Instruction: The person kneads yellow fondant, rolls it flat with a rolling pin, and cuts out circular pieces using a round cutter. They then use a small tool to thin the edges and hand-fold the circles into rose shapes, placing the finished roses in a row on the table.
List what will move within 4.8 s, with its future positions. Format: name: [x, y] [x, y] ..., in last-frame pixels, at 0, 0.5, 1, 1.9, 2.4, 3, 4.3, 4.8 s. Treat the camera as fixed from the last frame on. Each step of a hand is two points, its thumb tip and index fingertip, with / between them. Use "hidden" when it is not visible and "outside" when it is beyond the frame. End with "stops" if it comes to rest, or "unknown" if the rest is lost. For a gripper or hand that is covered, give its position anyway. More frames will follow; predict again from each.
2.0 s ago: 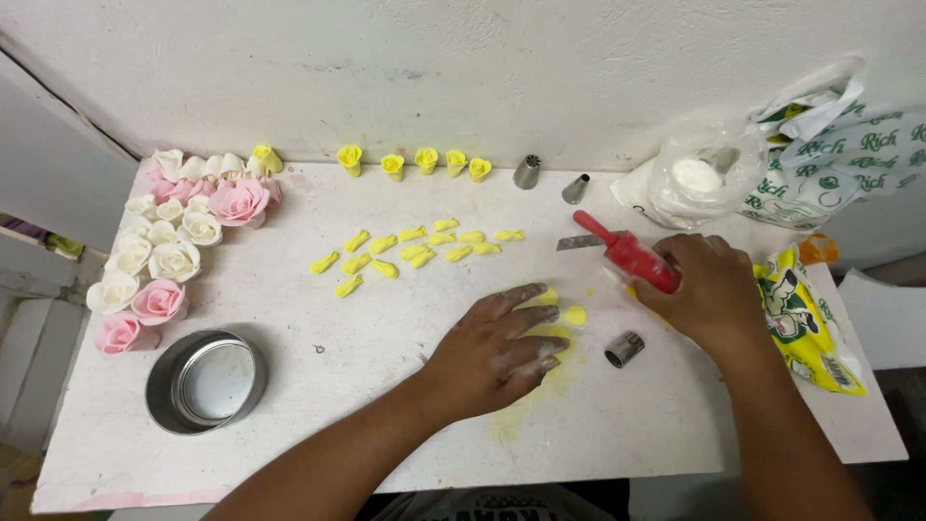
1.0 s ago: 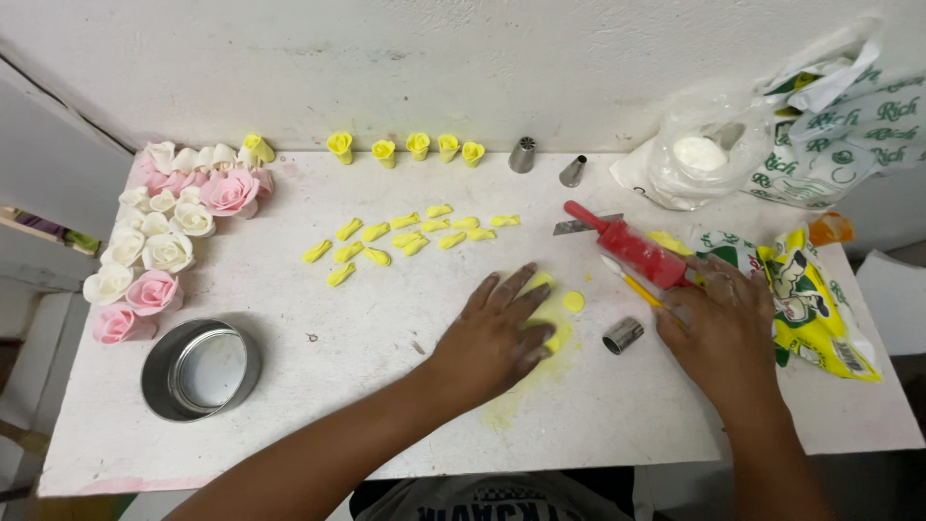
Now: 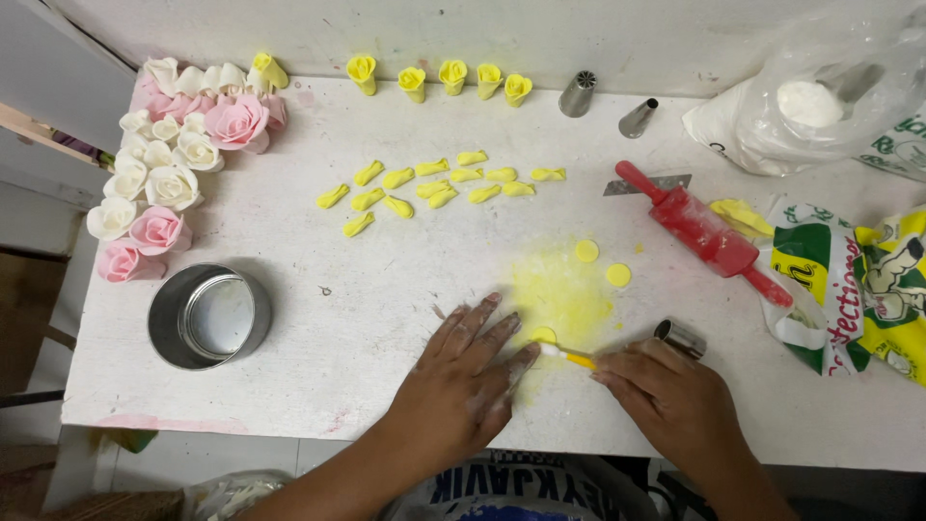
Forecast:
yellow modelling tool with white tips: [586, 362] [587, 351] [583, 341] [595, 358] [594, 364] [581, 368] [659, 341] [583, 382]
yellow fondant circle: [543, 339] [542, 335] [540, 330] [549, 340] [547, 336] [546, 340] [542, 304] [542, 304]
yellow fondant circle: [586, 250] [586, 250] [586, 250] [586, 250] [586, 250] [586, 250] hidden [538, 367]
left hand: [507, 393]/[535, 350] [520, 391]/[542, 339] [515, 371]/[541, 325] [511, 388]/[550, 353] [512, 375]/[557, 344] [496, 383]/[545, 328] [572, 390]/[583, 333] [519, 428]/[539, 371]
right hand: [602, 378]/[597, 361] [607, 367]/[592, 354] [597, 351]/[589, 336] [612, 371]/[599, 359] [606, 377]/[601, 363] [599, 389]/[590, 372] [664, 357]/[660, 326] [599, 397]/[586, 382]

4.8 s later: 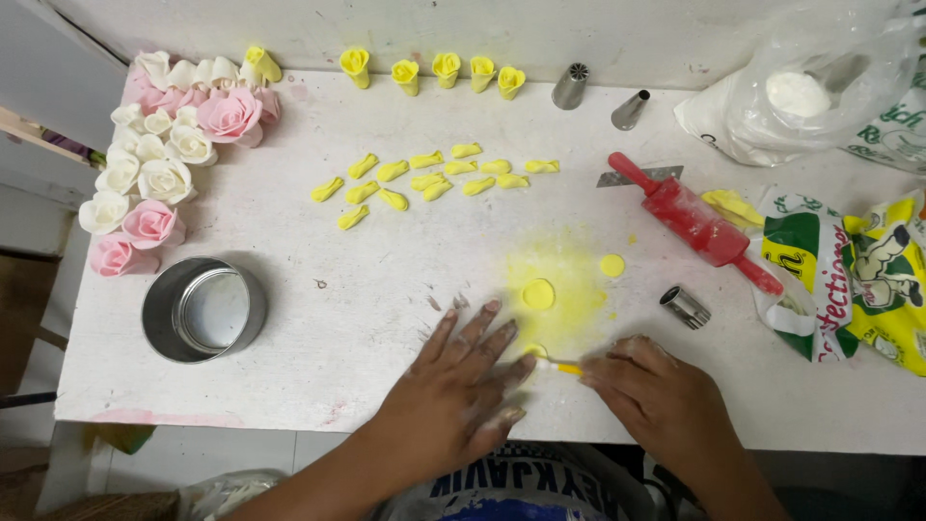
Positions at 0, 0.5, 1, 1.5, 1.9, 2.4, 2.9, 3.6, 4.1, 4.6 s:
yellow modelling tool with white tips: [579, 370] [574, 355] [574, 353] [580, 373] [598, 371] [598, 376] [597, 364] [588, 385] [610, 346] [669, 327]
yellow fondant circle: [534, 355] [537, 349] [534, 346] [531, 350] [534, 348] [550, 356] [548, 351] [547, 352] [559, 293] [559, 293]
left hand: [516, 415]/[535, 358] [533, 399]/[538, 336] [523, 390]/[530, 317] [505, 378]/[534, 345] [494, 370]/[516, 337] [516, 376]/[548, 348] [521, 379]/[558, 348] [494, 406]/[542, 351] [526, 380]/[542, 320] [614, 314]/[620, 251]
right hand: [595, 384]/[582, 370] [593, 361]/[578, 353] [589, 361]/[582, 353] [583, 386]/[583, 368] [606, 383]/[603, 368] [614, 386]/[604, 380] [612, 375]/[605, 362] [603, 403]/[599, 390] [625, 362]/[619, 349] [680, 339]/[683, 324]

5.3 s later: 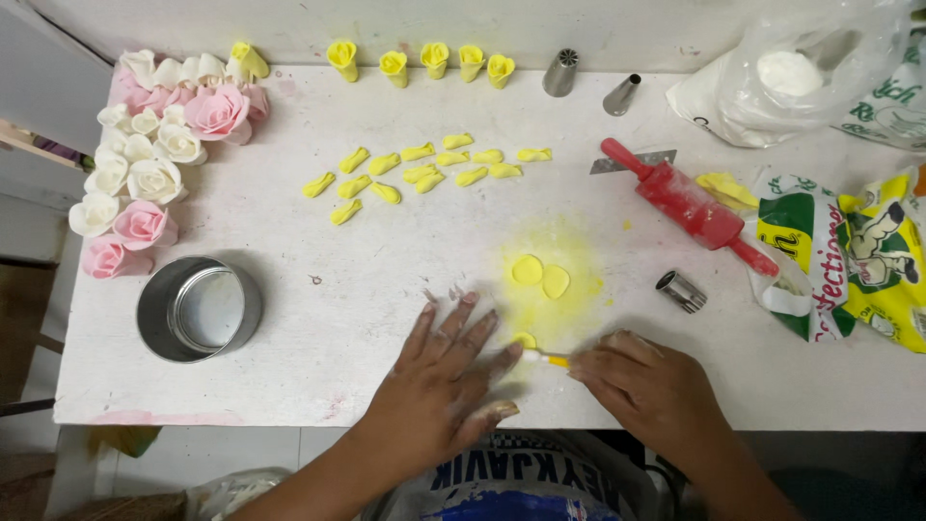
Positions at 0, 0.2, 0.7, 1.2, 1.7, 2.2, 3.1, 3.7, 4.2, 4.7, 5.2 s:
yellow modelling tool with white tips: [564, 363] [564, 342] [561, 336] [593, 348] [585, 326] [578, 328] [635, 293] [663, 312] [687, 329] stops
yellow fondant circle: [522, 344] [522, 336] [522, 330] [538, 340] [540, 336] [535, 336] [536, 326] stops
left hand: [511, 410]/[521, 348] [524, 386]/[523, 322] [526, 387]/[523, 313] [528, 381]/[526, 308] [555, 383]/[548, 310] [541, 386]/[535, 310] [550, 351]/[546, 270] [508, 316]/[517, 266] [510, 321]/[519, 274] [519, 361]/[538, 303] [349, 346]/[319, 291]
right hand: [583, 375]/[571, 370] [583, 349]/[568, 340] [571, 343]/[566, 332] [605, 362]/[600, 344] [605, 326]/[590, 322] [585, 323]/[584, 320] [649, 315]/[637, 285] [564, 321]/[569, 275] [548, 353]/[548, 281] [554, 354]/[553, 275] [579, 301]/[576, 221]

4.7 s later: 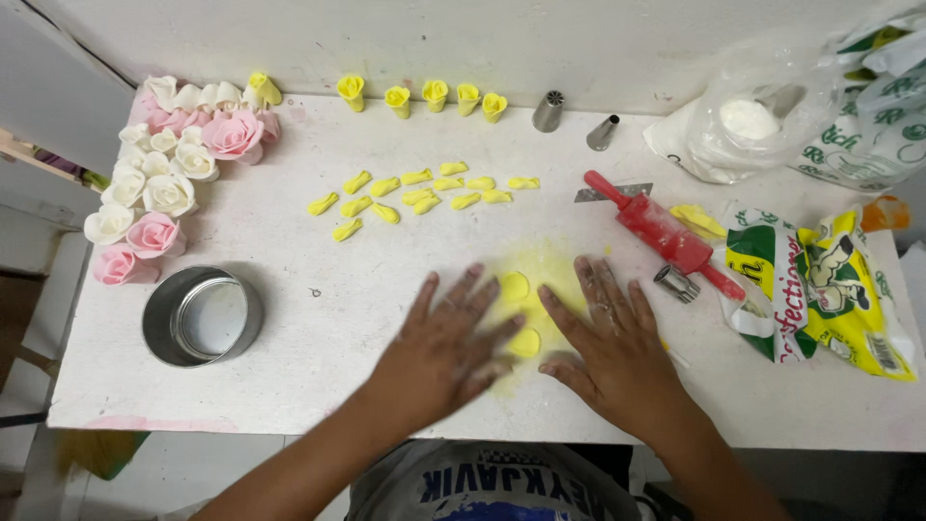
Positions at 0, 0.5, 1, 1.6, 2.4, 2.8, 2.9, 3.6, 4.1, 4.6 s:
left hand: [509, 372]/[528, 317] [349, 353]/[325, 298] [254, 346]/[214, 294] [487, 382]/[477, 290] [520, 359]/[513, 297] [520, 356]/[518, 292] [504, 365]/[514, 299] [252, 341]/[219, 299] [541, 374]/[535, 291] [546, 380]/[549, 317]
right hand: [542, 367]/[541, 292] [566, 316]/[563, 242] [563, 301]/[552, 248] [560, 305]/[526, 280] [560, 303]/[526, 280] [563, 304]/[529, 283] [565, 303]/[532, 283] [598, 306]/[570, 298] [590, 314]/[552, 304] [592, 315]/[553, 306]

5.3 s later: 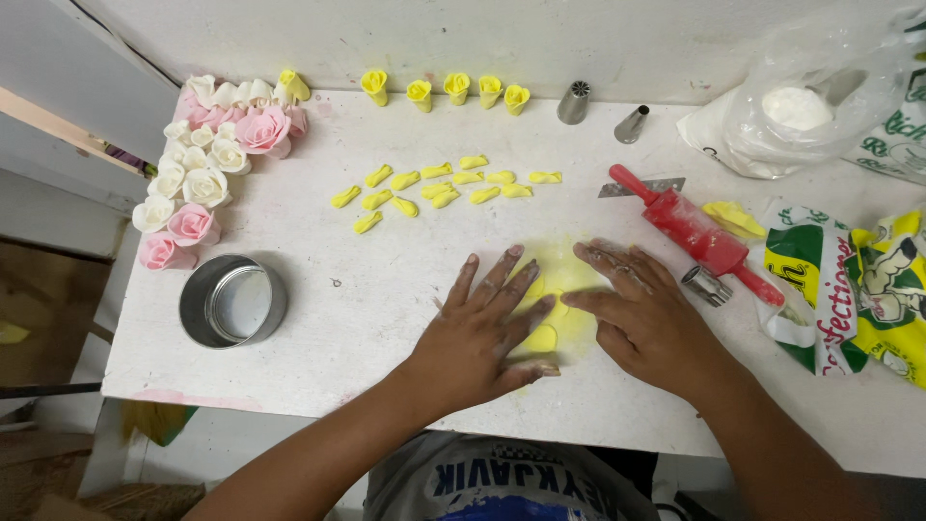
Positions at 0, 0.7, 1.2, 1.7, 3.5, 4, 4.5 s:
left hand: [551, 371]/[552, 299] [280, 336]/[251, 293] [468, 409]/[457, 328] [536, 412]/[542, 343] [403, 304]/[395, 262] stops
right hand: [605, 318]/[567, 300] [601, 315]/[569, 302] [587, 342]/[554, 347] [586, 345]/[557, 345] unknown

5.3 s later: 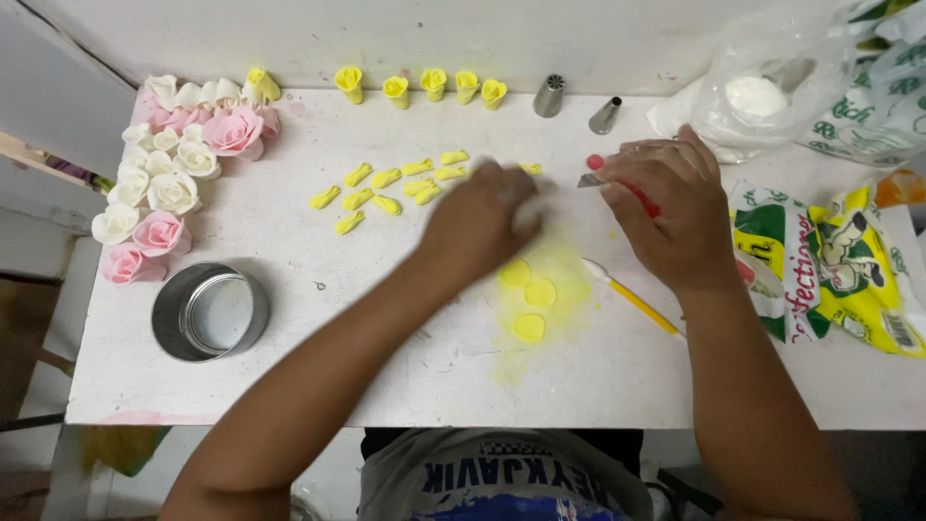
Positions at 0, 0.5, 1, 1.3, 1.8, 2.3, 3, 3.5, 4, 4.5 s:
yellow fondant circle: [540, 292] [540, 292] [535, 294] [534, 297] [533, 296] [532, 296] [533, 247] [540, 254] stops
rolled yellow fondant bud: [530, 169] [539, 170] [494, 198] [499, 202] [499, 206] [500, 209] [522, 225] [539, 241] [538, 249] [535, 241]
left hand: [540, 225]/[537, 197] [521, 180]/[524, 159] [495, 221]/[485, 205] [499, 225]/[489, 211] [495, 225]/[487, 210] [497, 228]/[490, 210] [517, 238]/[505, 229] [516, 250]/[520, 242] [511, 255]/[518, 244] [510, 249]/[512, 244]
right hand: [611, 191]/[602, 179] [570, 259]/[562, 251] [551, 291]/[542, 280] [550, 286]/[543, 285] [549, 287]/[543, 280] [546, 291]/[545, 288] [548, 231]/[536, 219] [550, 239]/[536, 227] [547, 246]/[533, 228] [544, 252]/[534, 222]

